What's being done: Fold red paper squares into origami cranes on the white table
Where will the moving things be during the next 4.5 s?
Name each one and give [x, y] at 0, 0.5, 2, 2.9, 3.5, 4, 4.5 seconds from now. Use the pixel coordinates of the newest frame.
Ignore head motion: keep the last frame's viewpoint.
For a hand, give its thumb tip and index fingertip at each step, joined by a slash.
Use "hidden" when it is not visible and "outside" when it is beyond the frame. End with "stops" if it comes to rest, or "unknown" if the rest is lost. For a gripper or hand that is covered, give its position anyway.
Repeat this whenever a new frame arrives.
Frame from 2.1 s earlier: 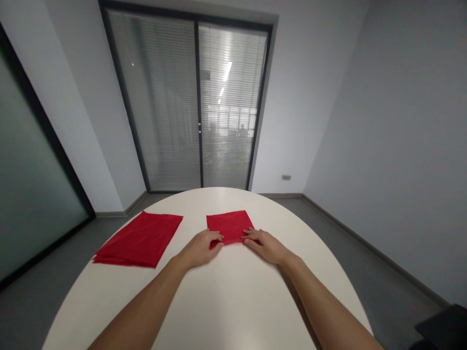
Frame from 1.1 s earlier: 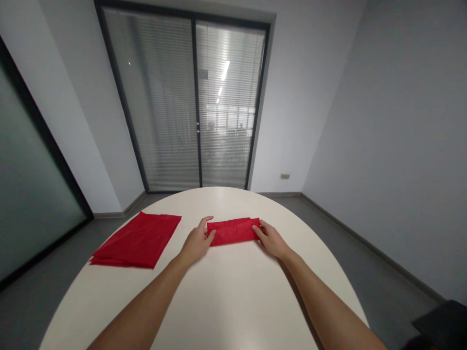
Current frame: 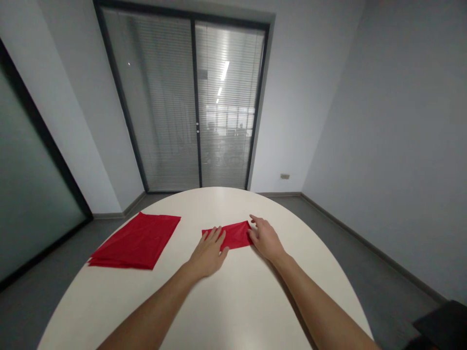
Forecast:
left hand: [227, 248]/[225, 232] [223, 244]/[223, 232] [228, 248]/[230, 233] [226, 244]/[228, 241] [222, 244]/[227, 242] [229, 251]/[228, 242] [228, 258]/[229, 246]
right hand: [248, 229]/[248, 217] [228, 245]/[231, 230] [234, 250]/[231, 234] [237, 249]/[231, 237] [232, 264]/[227, 245] [235, 255]/[229, 247] [238, 239]/[239, 250]

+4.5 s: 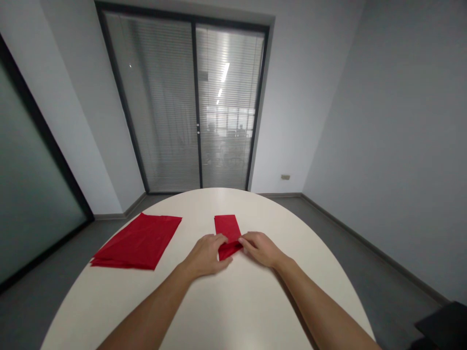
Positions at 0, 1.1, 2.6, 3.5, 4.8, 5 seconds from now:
left hand: [230, 258]/[230, 246] [224, 240]/[222, 240] [226, 244]/[228, 234] [220, 243]/[222, 229] [219, 239]/[222, 229] [219, 240]/[225, 237]
right hand: [239, 239]/[240, 250] [239, 240]/[237, 240] [241, 234]/[238, 222] [234, 250]/[228, 234] [244, 241]/[237, 225] [245, 241]/[236, 229]

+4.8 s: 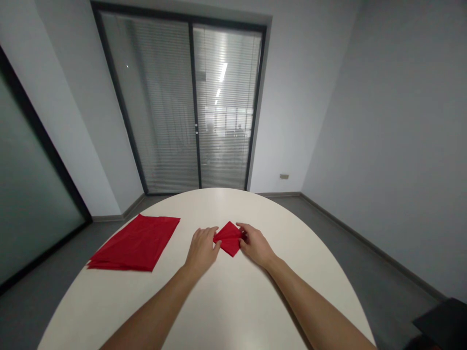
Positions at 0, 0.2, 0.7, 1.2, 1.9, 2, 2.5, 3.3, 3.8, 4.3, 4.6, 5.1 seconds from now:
left hand: [218, 240]/[220, 230] [217, 241]/[223, 237] [218, 244]/[226, 244] [223, 244]/[228, 244] [230, 246]/[230, 239] [228, 244]/[229, 241] [224, 248]/[230, 235] [215, 240]/[222, 241] [223, 246]/[224, 235] [219, 242]/[218, 230] [221, 243]/[221, 232] [222, 244]/[226, 239]
right hand: [243, 241]/[236, 225] [243, 241]/[234, 229] [245, 244]/[232, 239] [235, 245]/[229, 237] [239, 245]/[231, 237] [238, 244]/[231, 237] [240, 246]/[230, 236] [235, 249]/[230, 246] [234, 252]/[223, 246] [235, 260]/[227, 242] [235, 260]/[228, 241] [237, 253]/[230, 248]

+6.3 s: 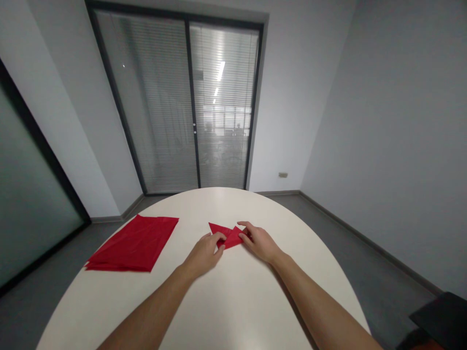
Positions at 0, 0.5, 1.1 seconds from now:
right hand: [241, 234]/[237, 224] [239, 238]/[231, 233] [234, 244]/[237, 228]

